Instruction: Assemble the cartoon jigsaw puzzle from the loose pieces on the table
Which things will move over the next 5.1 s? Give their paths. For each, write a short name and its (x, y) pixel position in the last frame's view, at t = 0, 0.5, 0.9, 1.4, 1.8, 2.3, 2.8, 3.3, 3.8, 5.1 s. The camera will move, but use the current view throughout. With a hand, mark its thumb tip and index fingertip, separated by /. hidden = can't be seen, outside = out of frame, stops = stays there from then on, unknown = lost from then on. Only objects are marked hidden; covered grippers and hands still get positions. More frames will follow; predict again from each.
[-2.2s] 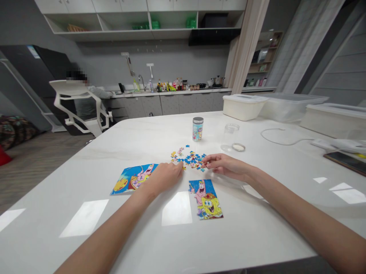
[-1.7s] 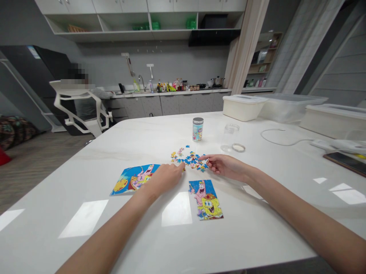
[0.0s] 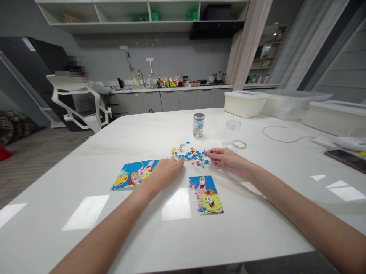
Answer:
red-brown jigsaw piece: (207, 154) (210, 153) (210, 154) (206, 158) (205, 159) (199, 165) (199, 165) (199, 165) (199, 164) (219, 155)
right hand: (205, 155)/(206, 157) (207, 153)/(203, 155) (210, 153)/(205, 156) (206, 159)/(205, 157) (205, 158)/(204, 159) (201, 166)/(201, 166) (201, 167)/(202, 169) (201, 171)/(203, 171) (201, 169)/(203, 170) (222, 154)/(223, 148)

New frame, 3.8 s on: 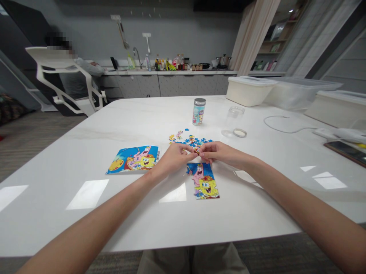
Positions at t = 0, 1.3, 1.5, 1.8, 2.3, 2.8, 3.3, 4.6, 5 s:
red-brown jigsaw piece: (198, 151) (218, 142) hidden hidden hidden hidden hidden (217, 143) (217, 143)
pink and purple jigsaw piece: (181, 132) (181, 132) (181, 132) (181, 132) (184, 130) (190, 165) (188, 174) (190, 183) (191, 186)
left hand: (198, 154)/(196, 158) (183, 140)/(158, 143) (178, 135)/(163, 137) (179, 132)/(176, 132) (187, 132)/(183, 130) (190, 166)/(190, 159) (187, 177)/(187, 167) (190, 183)/(196, 180) (190, 188)/(191, 189)
right hand: (199, 155)/(201, 157) (220, 142)/(222, 136) (219, 142)/(220, 137) (217, 144)/(216, 139) (216, 143)/(216, 137) (212, 149)/(208, 141) (209, 150)/(207, 144) (210, 191)/(211, 188) (210, 190)/(212, 188)

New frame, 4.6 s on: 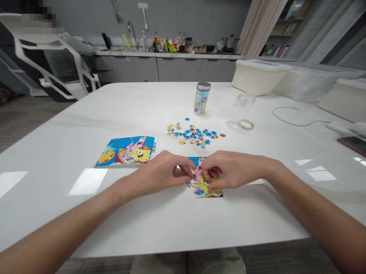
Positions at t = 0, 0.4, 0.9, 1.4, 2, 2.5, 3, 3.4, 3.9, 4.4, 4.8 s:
red-brown jigsaw piece: (222, 135) (222, 135) (222, 135) (222, 135) (222, 135) (220, 136) (218, 136) (222, 136) (220, 139) (217, 141) (217, 141)
left hand: (190, 180)/(196, 176) (189, 185)/(190, 186) (190, 185)/(194, 191) (188, 184)/(189, 192) (187, 186)/(185, 186) (187, 184)/(183, 185) (184, 174)/(176, 180) stops
right hand: (211, 189)/(213, 186) (212, 188)/(213, 186) (211, 188)/(212, 186) (211, 188)/(212, 186) (210, 188)/(214, 184) (215, 141)/(213, 140) (223, 141)/(219, 138) (224, 138)/(223, 137) (221, 141)/(223, 140) (221, 144)/(220, 143) (220, 143)/(215, 141)

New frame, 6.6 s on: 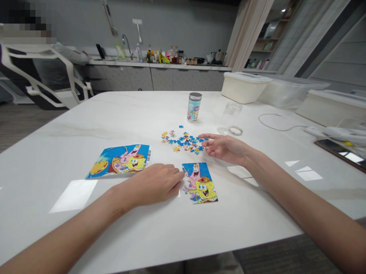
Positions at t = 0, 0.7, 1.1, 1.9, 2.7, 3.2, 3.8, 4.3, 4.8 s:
red-brown jigsaw piece: (205, 148) (202, 142) (203, 143) (201, 145) (186, 156) (188, 157) (186, 159) (186, 159) (185, 163)
left hand: (180, 182)/(173, 188) (179, 179)/(172, 183) (178, 169)/(178, 165) (178, 169)/(180, 166) (186, 165)/(184, 160) (186, 164)/(180, 163) (188, 166)/(185, 162) (189, 170)/(183, 167) (190, 173)/(181, 167)
right hand: (209, 149)/(200, 137) (204, 150)/(200, 138) (204, 144)/(202, 139) (202, 149)/(197, 141) (187, 162)/(186, 155) (189, 165)/(189, 158) (188, 167)/(188, 159) (190, 168)/(187, 159) (190, 172)/(188, 165)

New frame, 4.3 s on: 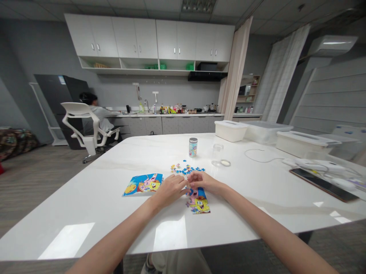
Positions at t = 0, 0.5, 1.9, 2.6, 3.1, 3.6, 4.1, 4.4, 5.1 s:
red-brown jigsaw piece: (188, 181) (188, 183) (188, 184) (189, 182) (189, 183) (199, 171) (209, 172) (207, 170) hidden
left hand: (190, 189)/(187, 187) (191, 191)/(185, 188) (191, 190)/(185, 187) (191, 192)/(187, 186) (190, 189)/(187, 185) (182, 187)/(179, 193) (180, 189)/(175, 196) (175, 179)/(172, 179) unknown
right hand: (190, 187)/(189, 182) (190, 189)/(189, 185) (191, 190)/(189, 184) (190, 187)/(192, 184) (191, 186)/(192, 183) (199, 172)/(200, 171) (212, 172)/(210, 172) (209, 170)/(207, 170) (206, 172)/(204, 172)

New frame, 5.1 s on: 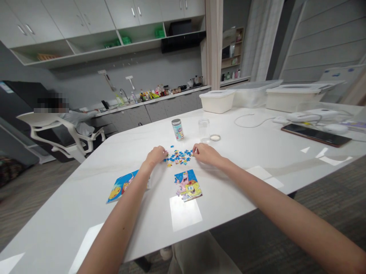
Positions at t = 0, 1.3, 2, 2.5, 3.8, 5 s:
pink jigsaw piece: hidden (177, 164) (178, 174) (178, 179) stops
right hand: (195, 153)/(193, 154) (180, 165)/(180, 166) (177, 175)/(179, 172) (179, 180)/(179, 180) (180, 180)/(178, 181) (177, 181)/(178, 181)

